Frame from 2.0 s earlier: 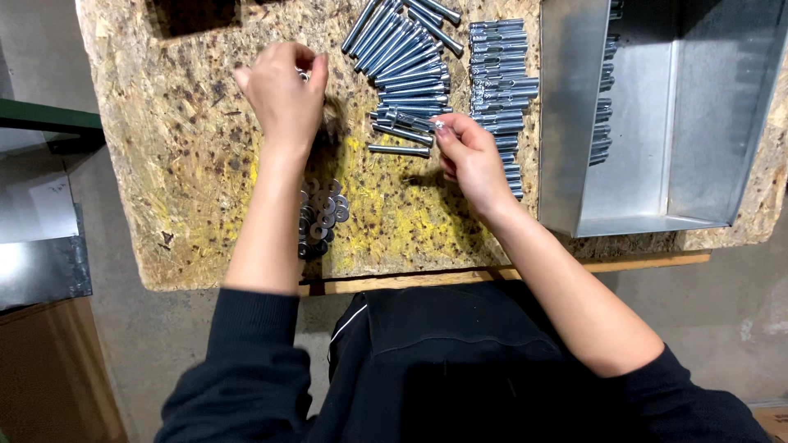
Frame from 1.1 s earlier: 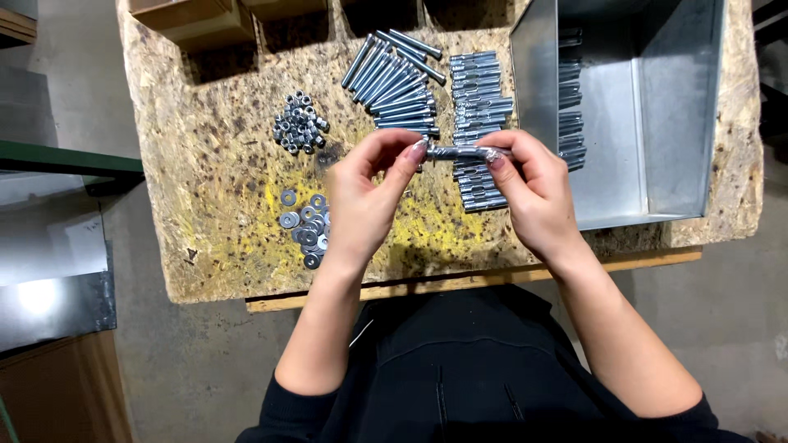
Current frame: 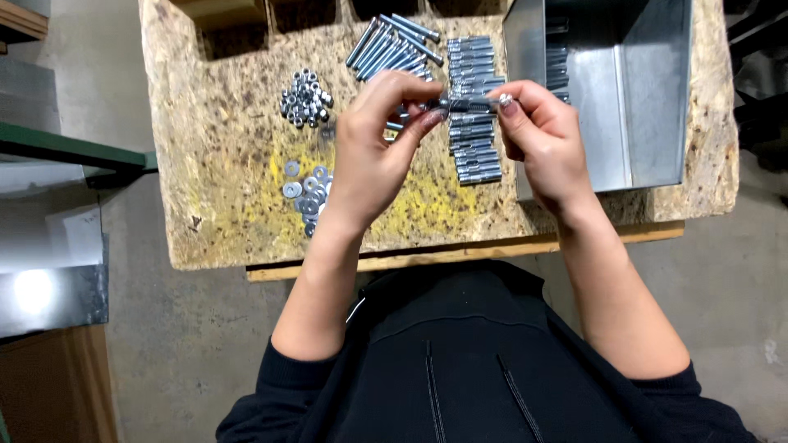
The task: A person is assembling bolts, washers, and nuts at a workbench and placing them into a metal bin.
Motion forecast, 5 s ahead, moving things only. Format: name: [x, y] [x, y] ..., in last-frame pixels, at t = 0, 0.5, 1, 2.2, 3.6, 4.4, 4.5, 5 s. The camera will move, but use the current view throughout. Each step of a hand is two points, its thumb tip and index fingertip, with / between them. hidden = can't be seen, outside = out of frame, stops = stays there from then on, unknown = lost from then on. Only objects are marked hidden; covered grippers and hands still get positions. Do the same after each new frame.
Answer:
steel bolt with sleeve: [469, 106] [452, 139] [464, 145] [510, 151] [544, 163] [560, 157] stops
steel hex nut: [432, 105] [416, 141] [430, 143] [485, 149] hidden hidden hidden hidden
slotted metal sleeve: [480, 180] [480, 180] [480, 180] [480, 180] [480, 180] [475, 189] [464, 183] [361, 184]
left hand: [440, 110]/[442, 93] [414, 131]/[412, 138] [440, 152]/[437, 115] [486, 140]/[476, 157] [422, 154]/[427, 166] [460, 199]/[454, 190] [451, 198]/[443, 190] [354, 202]/[345, 196]
right hand: [501, 101]/[487, 105] [482, 132]/[467, 135] [489, 138]/[477, 139] [534, 142]/[519, 153] [556, 166]/[559, 155] [584, 123]/[584, 120] [551, 126]/[549, 120] [422, 162]/[420, 143]

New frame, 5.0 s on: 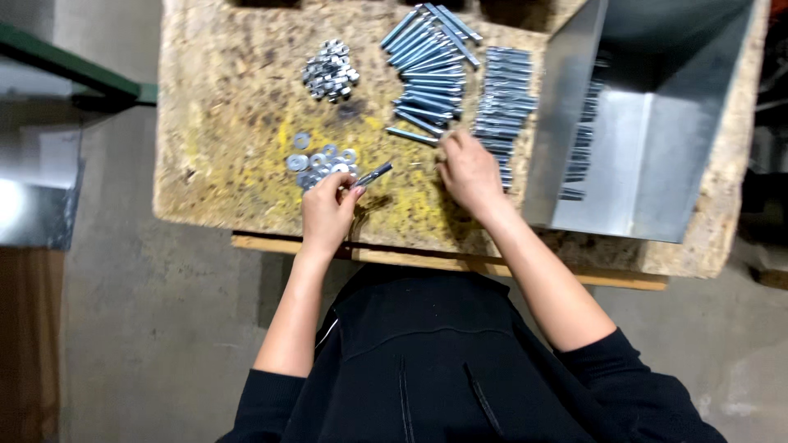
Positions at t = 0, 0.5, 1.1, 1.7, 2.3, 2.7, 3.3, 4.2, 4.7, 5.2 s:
slotted metal sleeve: [373, 175] [344, 153] [360, 126] [375, 142] [400, 142] [383, 126] [385, 110] [404, 111] [401, 115] [399, 130]
long steel bolt: [411, 135] [410, 140] [400, 135] [388, 142] [401, 142] [387, 130] [388, 116] [404, 112] [402, 118] [399, 131]
flat steel washer: hidden hidden hidden hidden [335, 152] [358, 116] [363, 100] [389, 107] [385, 112] [379, 127]
steel hex nut: hidden hidden hidden hidden hidden hidden hidden hidden [374, 106] [372, 128]
left hand: [363, 192]/[354, 183] [332, 166]/[324, 159] [341, 139]/[340, 130] [369, 151]/[368, 141] [342, 154]/[338, 153] [357, 123]/[354, 122] [361, 104]/[361, 93] [363, 84]/[354, 77] [379, 115]/[375, 103] [368, 119]/[372, 138]
right hand: [438, 166]/[442, 148] [425, 152]/[437, 144] [416, 152]/[409, 140] [385, 148]/[377, 128] [420, 147]/[409, 147] [404, 134]/[394, 134] [405, 121]/[395, 119] [426, 114]/[412, 111] [425, 120]/[411, 116] [419, 127]/[408, 122]

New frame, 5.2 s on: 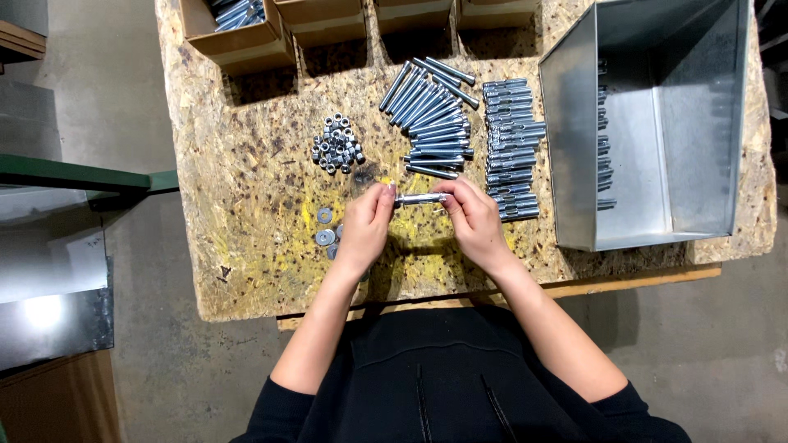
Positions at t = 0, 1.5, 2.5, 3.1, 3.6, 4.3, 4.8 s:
slotted metal sleeve: [422, 198] [425, 202] [431, 201] [452, 210] [532, 218] [577, 221] [569, 215]
long steel bolt: [422, 198] [425, 202] [431, 201] [452, 210] [532, 218] [577, 221] [569, 215]
flat steel washer: [401, 199] [406, 201] [411, 200] [432, 209] hidden hidden hidden
steel hex nut: [394, 199] [400, 203] [406, 201] [428, 208] [509, 218] hidden hidden
left hand: [389, 193]/[396, 208] [397, 201]/[400, 195] [409, 201]/[407, 187] [427, 204]/[430, 218] [509, 224]/[505, 224] [529, 205]/[535, 212] [512, 215]/[521, 223]
right hand: [442, 193]/[430, 189] [446, 195]/[433, 194] [451, 197]/[437, 191] [465, 215]/[460, 209] [548, 221]/[553, 212] [598, 218]/[597, 221] [587, 210]/[586, 208]

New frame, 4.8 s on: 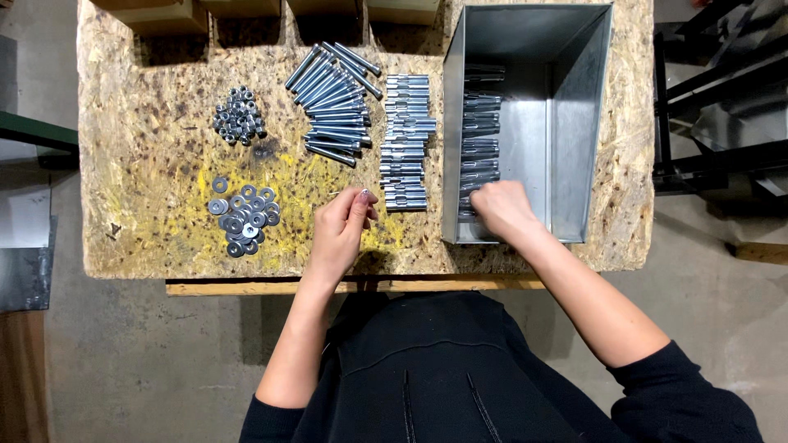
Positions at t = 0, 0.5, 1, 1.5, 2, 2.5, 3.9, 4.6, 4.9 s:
slotted metal sleeve: [406, 208] [406, 208] [395, 214] [279, 195] [259, 177] [259, 177] [310, 177] [294, 174] [307, 174]
long steel bolt: [330, 154] [330, 154] [330, 154] [330, 156] [335, 166] [317, 184] [316, 178] stops
flat steel washer: hidden hidden hidden hidden hidden hidden hidden [268, 168] [293, 169]
left hand: [362, 193]/[376, 203] [385, 215]/[388, 203] [384, 225]/[375, 216] [267, 205]/[259, 196] [247, 187]/[240, 176] [245, 183]/[239, 173] [274, 204]/[262, 197] [269, 176]/[266, 170] [240, 150]/[241, 146]
right hand: [484, 210]/[484, 208] [487, 182]/[492, 181] [406, 203]/[409, 203] [344, 178]/[347, 161] [344, 182]/[353, 181] [329, 196]/[324, 190] [327, 178]/[318, 177] stops

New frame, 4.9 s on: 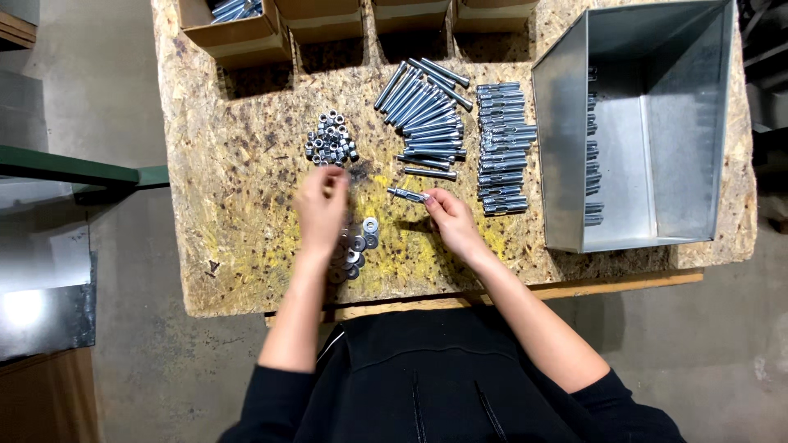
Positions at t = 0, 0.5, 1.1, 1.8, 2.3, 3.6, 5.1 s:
slotted metal sleeve: [410, 194] [418, 193] [420, 195] [410, 201] [407, 204] [422, 213] [599, 204]
long steel bolt: [410, 194] [419, 193] [421, 196] [410, 202] [408, 204] [423, 214] [633, 215]
flat steel washer: [395, 191] [404, 190] [405, 192] [396, 198] [389, 202] [403, 212] [578, 201]
steel hex nut: hidden [334, 162] [347, 172] [376, 200] [383, 201] [400, 213] [586, 205]
left hand: [344, 176]/[344, 173] [343, 171]/[331, 178] [348, 179]/[346, 183] [376, 202]/[369, 206] [382, 200]/[381, 197] [401, 218]/[401, 206] [588, 203]/[577, 213]
right hand: [430, 200]/[419, 201] [437, 197]/[427, 196] [438, 196]/[427, 195] [429, 202]/[416, 201] [425, 208]/[416, 203] [444, 215]/[431, 213] [613, 195]/[591, 206]

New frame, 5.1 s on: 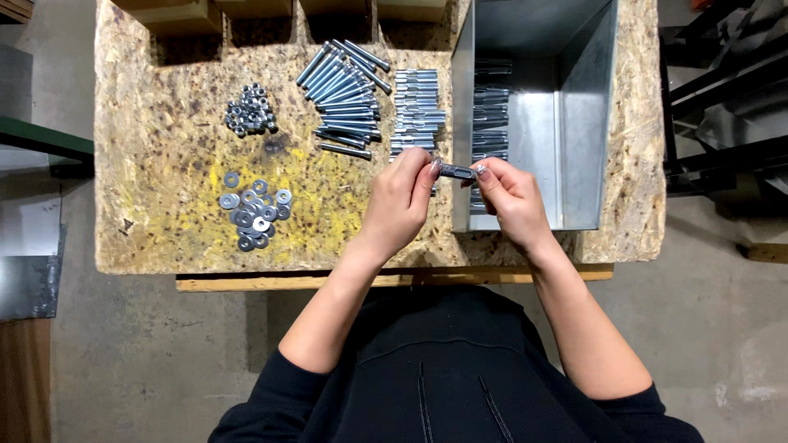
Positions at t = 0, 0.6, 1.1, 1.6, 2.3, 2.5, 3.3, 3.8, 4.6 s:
slotted metal sleeve: [458, 172] [518, 167] [478, 227] [479, 224] hidden hidden hidden hidden hidden
long steel bolt: [458, 172] [518, 167] [478, 227] [479, 224] hidden hidden hidden hidden hidden
flat steel washer: [440, 169] [507, 163] hidden hidden hidden hidden hidden hidden hidden
steel hex nut: [436, 169] [502, 162] hidden hidden hidden hidden hidden hidden hidden
slotted metal sleeve: [416, 194] [416, 194] [416, 194] [416, 194] [416, 194] [416, 197] [305, 194] [276, 179] [273, 175]
long steel bolt: [345, 150] [345, 150] [345, 150] [345, 150] [345, 150] [345, 150] [340, 151] [340, 161] [314, 177]
left hand: [434, 165]/[431, 177] [467, 168]/[465, 180] [397, 167]/[402, 195] [380, 172]/[388, 197] [396, 204]/[393, 190] [403, 211]/[399, 195] [298, 202]/[291, 195] [262, 187]/[258, 177] [263, 182]/[262, 170]
right hand: [479, 168]/[462, 178] [529, 176]/[524, 166] [493, 223]/[492, 220] [490, 226]/[495, 216] [524, 148]/[522, 156] [512, 141]/[509, 149] [358, 170]/[354, 153] [355, 178]/[356, 170] [322, 174]/[313, 166]

